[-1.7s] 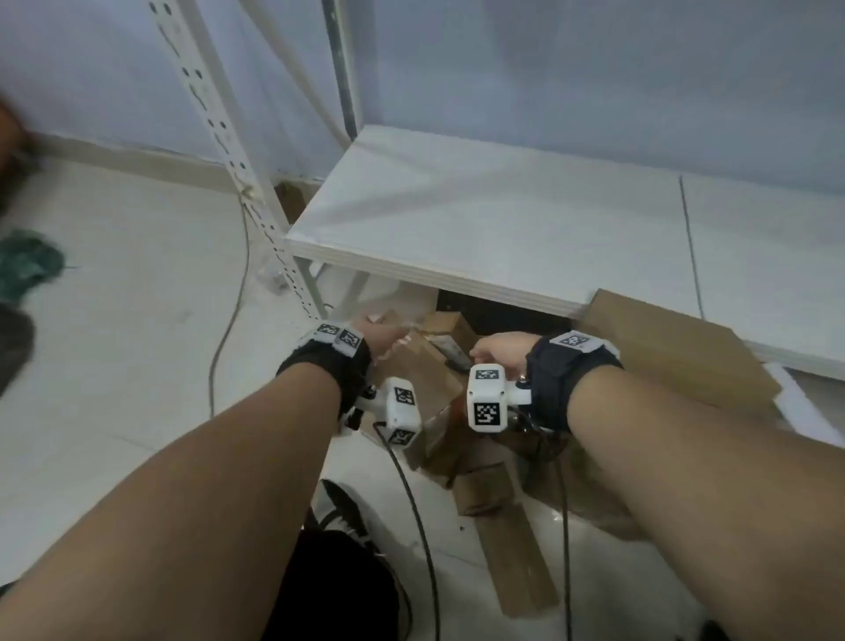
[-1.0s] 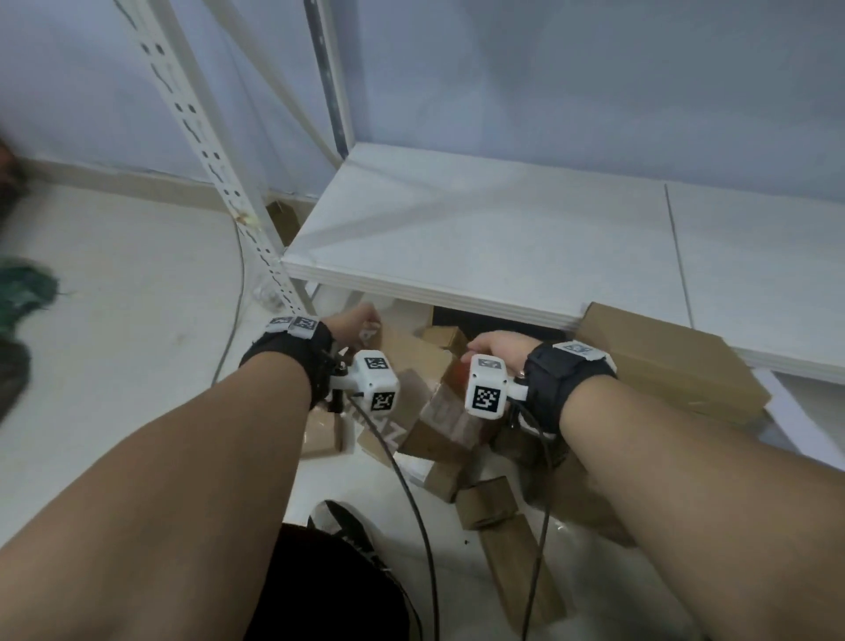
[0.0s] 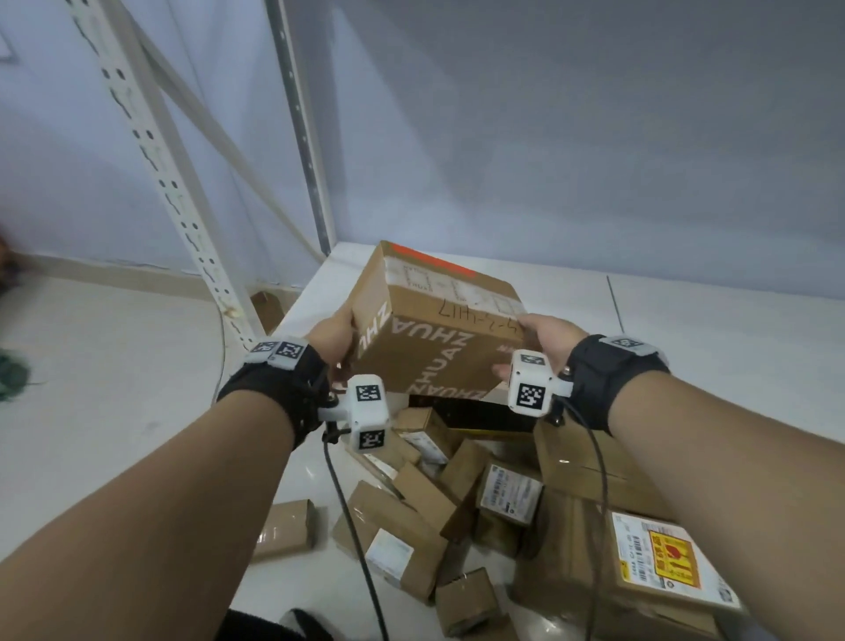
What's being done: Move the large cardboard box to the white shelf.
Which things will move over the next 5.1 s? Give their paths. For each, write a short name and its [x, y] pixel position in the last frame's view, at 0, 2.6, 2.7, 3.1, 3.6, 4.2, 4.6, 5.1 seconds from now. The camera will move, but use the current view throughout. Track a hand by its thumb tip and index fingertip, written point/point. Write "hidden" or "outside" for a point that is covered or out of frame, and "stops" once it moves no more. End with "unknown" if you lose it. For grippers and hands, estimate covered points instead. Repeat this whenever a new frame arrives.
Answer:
ZHUAN cardboard box with orange and white tape: [433, 324] [444, 324] [444, 324] [444, 324] [444, 324] [444, 324] [459, 322] [430, 315]
plain cardboard box with crossed-out handwriting: [594, 469] [631, 441] [636, 420] [624, 347] [611, 359] [585, 354] [544, 341] [499, 321]
left hand: [347, 308]/[359, 341] [591, 394]/[575, 436] [600, 388]/[589, 427] [608, 385]/[564, 350] [571, 354]/[552, 344] [556, 350]/[546, 359] [467, 319]/[440, 291] [444, 338]/[414, 292]

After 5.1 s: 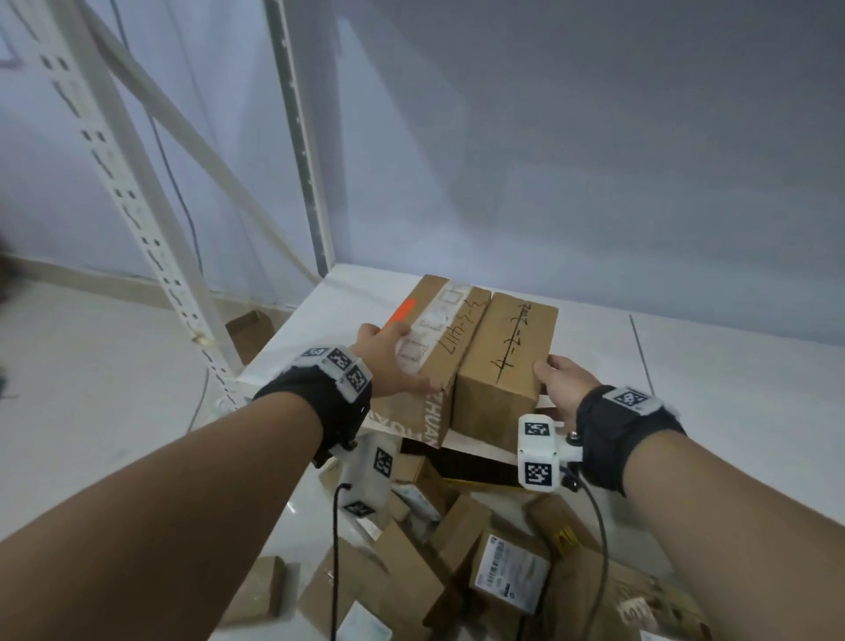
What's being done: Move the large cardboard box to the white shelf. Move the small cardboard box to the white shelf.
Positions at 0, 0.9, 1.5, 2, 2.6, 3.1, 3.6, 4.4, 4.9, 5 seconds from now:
ZHUAN cardboard box with orange and white tape: [425, 354] [348, 291] [340, 270] [322, 269] stops
plain cardboard box with crossed-out handwriting: [504, 367] [409, 299] [395, 284] [392, 282] [390, 272] stops
small box with white label and yellow-red sticker: outside outside outside outside outside outside outside [581, 479] [519, 371] [518, 353]
left hand: [437, 387]/[407, 328] [340, 292]/[321, 264] [319, 267]/[293, 253] [365, 283]/[360, 286] [362, 277]/[371, 280] [497, 451]/[501, 450] [667, 637]/[622, 636] [543, 437]/[513, 433] [456, 347]/[443, 351] [440, 344]/[431, 348]
right hand: [533, 358]/[526, 360] [412, 294]/[427, 284] [395, 280]/[402, 260] [405, 283]/[406, 272] [425, 288]/[428, 286] [586, 442]/[589, 446] outside [663, 452]/[625, 492] [563, 382]/[553, 398] [552, 366]/[543, 384]

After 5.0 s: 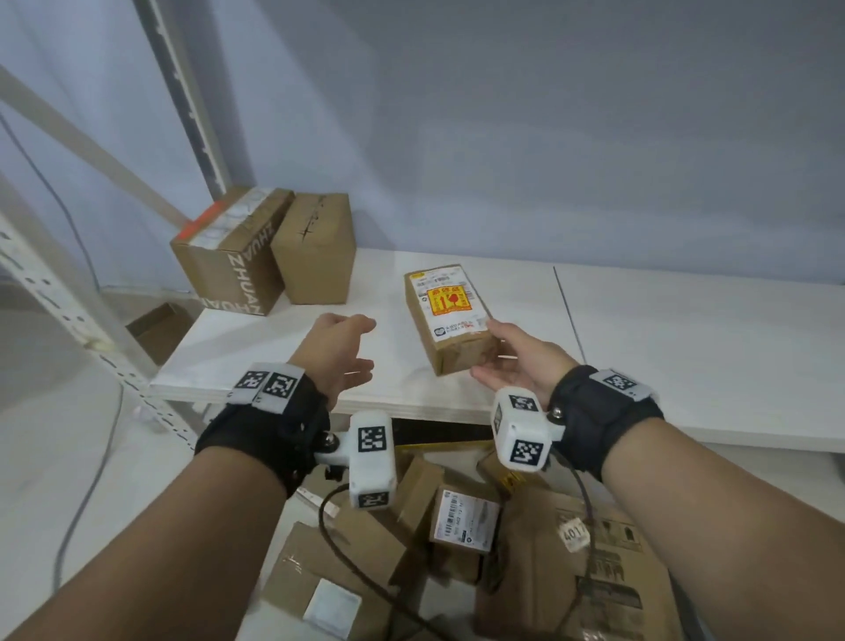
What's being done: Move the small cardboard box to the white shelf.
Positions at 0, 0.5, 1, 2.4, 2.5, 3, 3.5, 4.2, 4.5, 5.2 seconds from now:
small box with white label and yellow-red sticker: [450, 317] [377, 267] stops
large taped cardboard box with black print: [574, 568] hidden hidden [586, 571] [586, 567] [602, 564] [621, 485] [540, 339] [520, 312] [509, 271]
left hand: [371, 317]/[364, 322] [280, 285]/[285, 292] [282, 297]/[288, 303] [556, 521]/[538, 543] [551, 523]/[538, 540] [560, 499]/[561, 513] [594, 378]/[544, 380] [498, 252]/[503, 233] [483, 192]/[453, 213] [457, 269]/[451, 279]
right hand: [483, 325]/[478, 344] [390, 265]/[387, 280] [382, 267]/[384, 274] [673, 559]/[676, 563] [676, 558]/[674, 558] [701, 527]/[707, 536] [764, 417]/[779, 426] [664, 269]/[682, 269] [623, 215]/[609, 237] [562, 272]/[555, 279]

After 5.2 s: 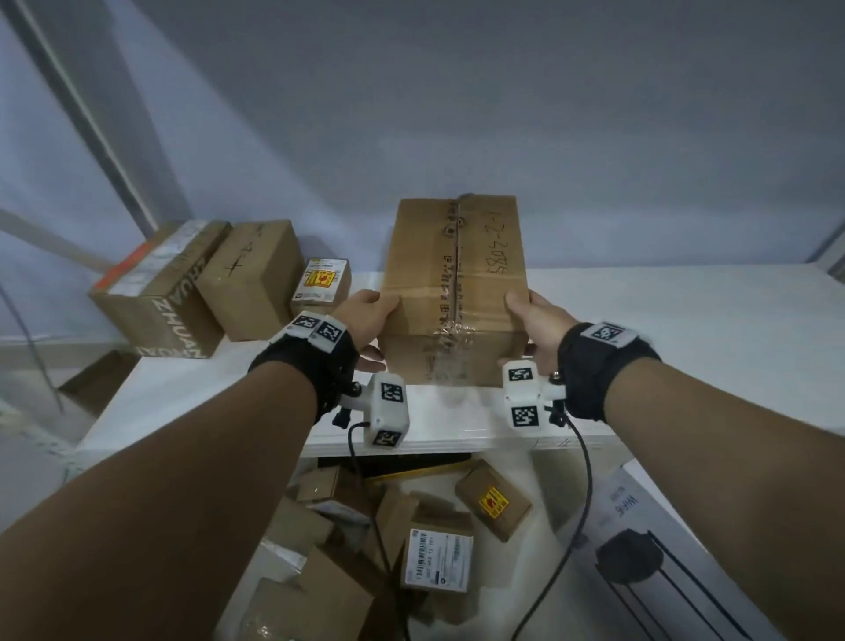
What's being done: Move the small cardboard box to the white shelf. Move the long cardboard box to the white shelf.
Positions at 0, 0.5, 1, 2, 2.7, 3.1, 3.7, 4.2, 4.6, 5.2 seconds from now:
small box with white label and yellow-red sticker: [321, 286] [321, 285] [323, 281] [386, 230] [307, 234] [282, 234] [304, 220] [476, 370] [484, 376] [493, 373]
large taped cardboard box with black print: [454, 288] [448, 296] [431, 286] [430, 281] [345, 287] [319, 285] [320, 300] stops
left hand: [395, 293]/[394, 304] [342, 309]/[331, 315] [348, 307]/[312, 285] [414, 242]/[352, 225] [286, 253]/[276, 245] [233, 267]/[228, 266] [293, 223]/[294, 226] [373, 420]/[368, 439] [298, 527]/[296, 542] [192, 635]/[190, 638]
right hand: [506, 286]/[506, 291] [498, 290]/[498, 295] [480, 283]/[478, 290] [457, 280]/[462, 284] [376, 270]/[385, 251] [357, 261]/[376, 252] [302, 214]/[328, 234] [481, 368]/[491, 385] [481, 410]/[487, 402] [358, 593]/[355, 612]

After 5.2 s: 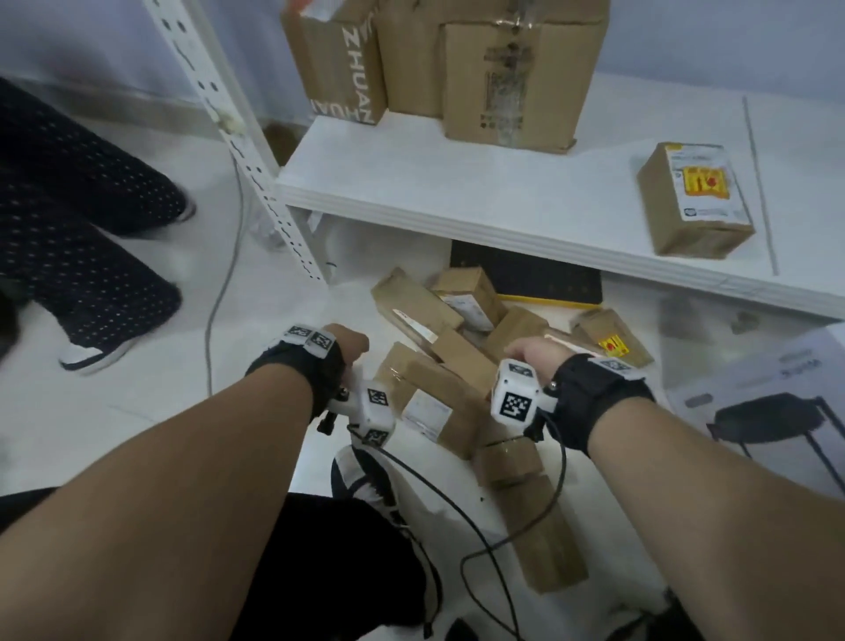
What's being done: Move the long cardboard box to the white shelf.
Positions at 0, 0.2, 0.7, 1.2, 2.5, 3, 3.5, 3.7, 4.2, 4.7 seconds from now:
long narrow cardboard box with barcode label: [433, 399] [433, 399] [433, 399] [446, 393] [659, 330] [647, 342] [570, 323] [569, 316] [580, 316] outside
oblong taped cardboard box with handwritten numbers: [416, 311] [416, 311] [416, 311] [416, 311] [416, 311] [416, 311] [412, 301] [404, 315] [459, 339] [523, 249]
left hand: [366, 347]/[359, 353] [367, 351]/[361, 361] [397, 416]/[434, 360] [410, 419]/[449, 351] [415, 321]/[400, 300] [506, 337]/[493, 337] [475, 328]/[463, 317] [455, 337]/[447, 325] [477, 286]/[477, 301] [571, 182]/[575, 194]
right hand: [509, 355]/[512, 363] [468, 357]/[455, 370] [498, 356]/[487, 364] [523, 357]/[518, 364] [708, 345]/[696, 366] [693, 368]/[661, 385] [620, 346]/[595, 362] [619, 342]/[594, 360] [637, 336]/[611, 351] [820, 264]/[741, 298]

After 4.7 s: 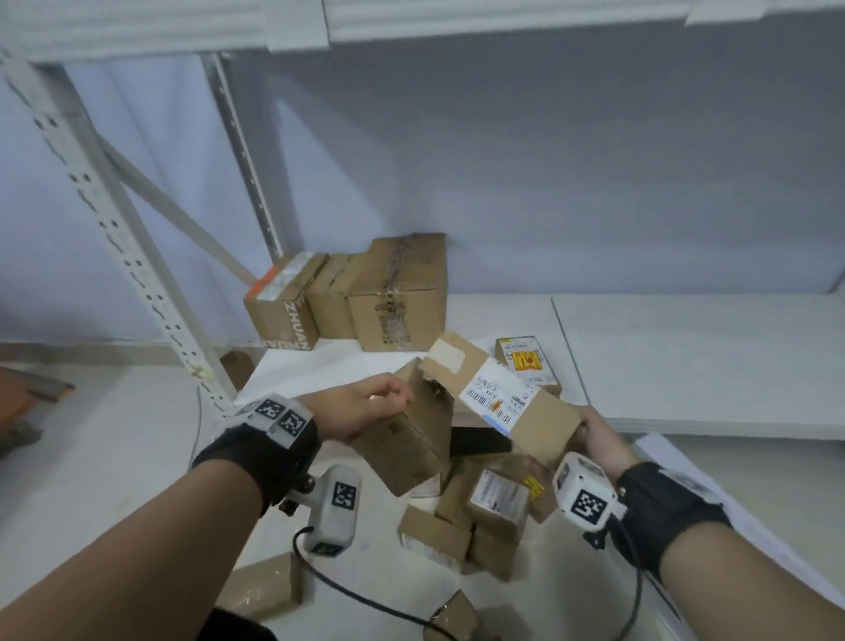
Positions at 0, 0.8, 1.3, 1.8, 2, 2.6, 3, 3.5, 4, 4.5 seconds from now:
long narrow cardboard box with barcode label: [500, 398] [460, 362] [482, 368] [482, 368] [482, 368] [493, 353] [480, 350] [464, 343] [478, 319] [474, 297]
oblong taped cardboard box with handwritten numbers: [407, 430] [425, 385] [430, 339] [482, 313] [504, 303] [545, 343] [539, 352] [509, 349] [520, 333] [507, 321]
left hand: [406, 396]/[411, 401] [443, 396]/[446, 391] [439, 346]/[445, 340] [455, 304]/[461, 293] [467, 316]/[456, 295] [522, 406]/[482, 355] [501, 389]/[465, 351] [479, 357]/[450, 338] [487, 344]/[467, 326] [491, 342]/[495, 323]
right hand: [559, 414]/[539, 438] [496, 404]/[497, 402] [498, 387]/[497, 381] [510, 306]/[507, 331] [528, 313]/[547, 317] [550, 363]/[580, 343] [540, 377]/[568, 351] [520, 353]/[539, 358] [510, 337]/[540, 328] [511, 330]/[517, 314]

